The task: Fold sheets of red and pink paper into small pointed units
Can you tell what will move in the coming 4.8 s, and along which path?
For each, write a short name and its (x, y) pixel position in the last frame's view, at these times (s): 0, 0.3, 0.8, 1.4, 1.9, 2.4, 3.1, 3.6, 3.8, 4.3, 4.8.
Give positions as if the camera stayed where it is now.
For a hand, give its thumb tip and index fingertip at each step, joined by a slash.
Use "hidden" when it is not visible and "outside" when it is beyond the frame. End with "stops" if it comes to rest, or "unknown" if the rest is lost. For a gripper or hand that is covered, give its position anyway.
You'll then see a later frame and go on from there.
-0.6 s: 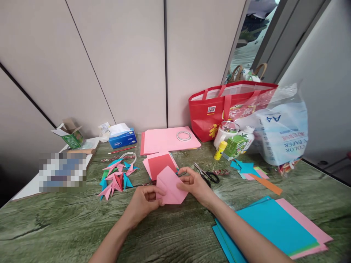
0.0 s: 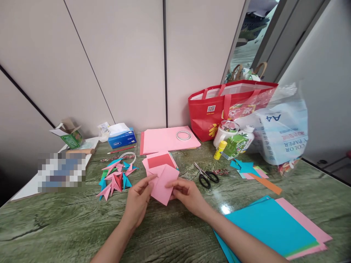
left hand: (156, 185)/(157, 176) (158, 186)/(158, 176) (163, 190)/(162, 178) (166, 193)/(164, 178) (166, 193)/(164, 177) (168, 195)/(165, 179) (162, 192)/(162, 178) (160, 187)/(162, 178) (158, 185)/(159, 177) (161, 191)/(161, 175) (166, 195)/(164, 175)
right hand: (170, 191)/(166, 189) (166, 201)/(165, 195) (169, 189)/(172, 189) (169, 190)/(173, 185) (169, 190)/(170, 187) (167, 196)/(172, 188) (178, 181)/(175, 178) (172, 186)/(170, 182) (173, 186)/(167, 185) (169, 200)/(167, 192) (169, 191)/(172, 192)

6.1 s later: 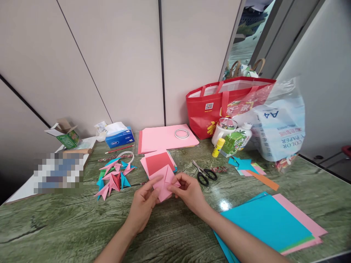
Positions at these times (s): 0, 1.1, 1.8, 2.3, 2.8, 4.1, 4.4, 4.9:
pink folded origami paper: (164, 183) (166, 183) (166, 183) (166, 183) (167, 188) (167, 189) (168, 191) (167, 192)
left hand: (162, 190)/(162, 176) (167, 191)/(163, 201) (166, 192)/(165, 200) (167, 190)/(170, 192) (166, 191)/(167, 191) (164, 191)/(166, 191) (163, 189)/(162, 195) (162, 188)/(163, 193)
right hand: (168, 188)/(173, 186) (170, 188)/(165, 178) (169, 188)/(165, 179) (169, 189)/(165, 181) (169, 191)/(166, 184) (167, 192)/(167, 188) (168, 194)/(167, 191) (168, 195)/(165, 192)

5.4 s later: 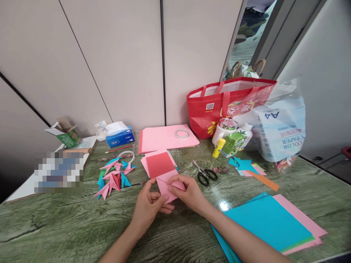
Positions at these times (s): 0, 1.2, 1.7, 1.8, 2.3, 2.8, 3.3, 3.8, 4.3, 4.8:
pink folded origami paper: (169, 186) (165, 183) (164, 181) (164, 181) (162, 179) (161, 179) (171, 192) (162, 188) (160, 180) (162, 180)
left hand: (171, 194)/(161, 182) (165, 193)/(165, 178) (167, 194)/(163, 176) (167, 194)/(163, 176) (164, 192)/(160, 173) (164, 193)/(161, 175) (164, 189)/(162, 190) (161, 185)/(164, 182) (157, 183)/(156, 172) (160, 187)/(158, 171)
right hand: (171, 188)/(168, 186) (168, 188)/(169, 184) (169, 187)/(169, 182) (169, 187)/(170, 182) (172, 186)/(173, 180) (175, 185)/(170, 180) (175, 184)/(168, 182) (169, 195)/(168, 190) (168, 195)/(161, 194) (168, 189)/(168, 186)

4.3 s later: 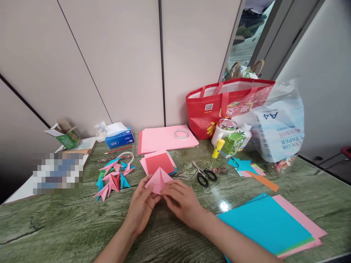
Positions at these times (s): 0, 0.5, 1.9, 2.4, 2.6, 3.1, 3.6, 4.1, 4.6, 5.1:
pink folded origami paper: (160, 181) (161, 181) (169, 184) (169, 184) (169, 184) (168, 185) (168, 187) (170, 185) (167, 183) (171, 195)
left hand: (156, 184)/(155, 173) (159, 188)/(158, 172) (160, 190)/(160, 185) (160, 189)/(160, 184) (163, 192)/(160, 180) (164, 193)/(162, 192) (168, 196)/(165, 195) (163, 191)/(163, 196) (160, 188)/(159, 192) (165, 190)/(163, 195)
right hand: (167, 196)/(160, 195) (167, 190)/(168, 187) (166, 193)/(166, 188) (167, 193)/(166, 188) (167, 193)/(167, 188) (167, 194)/(166, 189) (167, 198)/(166, 189) (173, 199)/(168, 185) (170, 200)/(165, 182) (170, 186)/(169, 178)

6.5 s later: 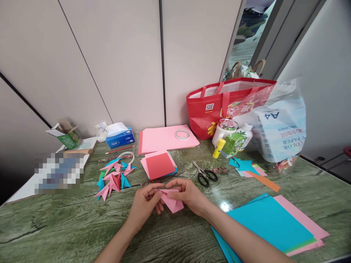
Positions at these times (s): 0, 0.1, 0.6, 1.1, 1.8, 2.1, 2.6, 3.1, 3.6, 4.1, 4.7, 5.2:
pink folded origami paper: (172, 200) (172, 201) (171, 199) (171, 199) (166, 193) (167, 200) (168, 204) (168, 204) (169, 206) (172, 208) (165, 195) (161, 195)
left hand: (166, 192)/(167, 188) (167, 192)/(166, 191) (164, 189)/(163, 197) (164, 188)/(162, 194) (169, 193)/(172, 194) (173, 199)/(173, 207) (172, 200)/(174, 212) (174, 202)/(175, 210) (175, 204)/(176, 213) (178, 206)/(179, 215) (169, 193)/(174, 195) (174, 200)/(171, 198)
right hand: (169, 196)/(166, 188) (168, 197)/(165, 189) (167, 197)/(164, 192) (166, 193)/(162, 191) (168, 186)/(164, 187) (171, 184)/(163, 189) (168, 197)/(167, 195) (168, 188)/(167, 194) (167, 187)/(168, 195) (168, 184)/(171, 194) (167, 187)/(167, 194) (164, 189)/(167, 198)

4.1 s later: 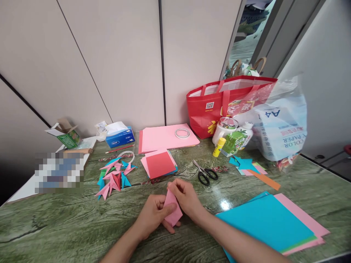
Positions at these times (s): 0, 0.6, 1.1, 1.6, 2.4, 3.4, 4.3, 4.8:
pink folded origami paper: (172, 207) (165, 194) (161, 194) (163, 192) (164, 194) (166, 198) (177, 217) (176, 209)
left hand: (179, 205)/(179, 214) (169, 192)/(174, 194) (174, 199)/(171, 197) (173, 203)/(174, 197) (167, 192)/(174, 196) (171, 197)/(175, 202) (186, 218)/(187, 226) (183, 210)/(185, 219)

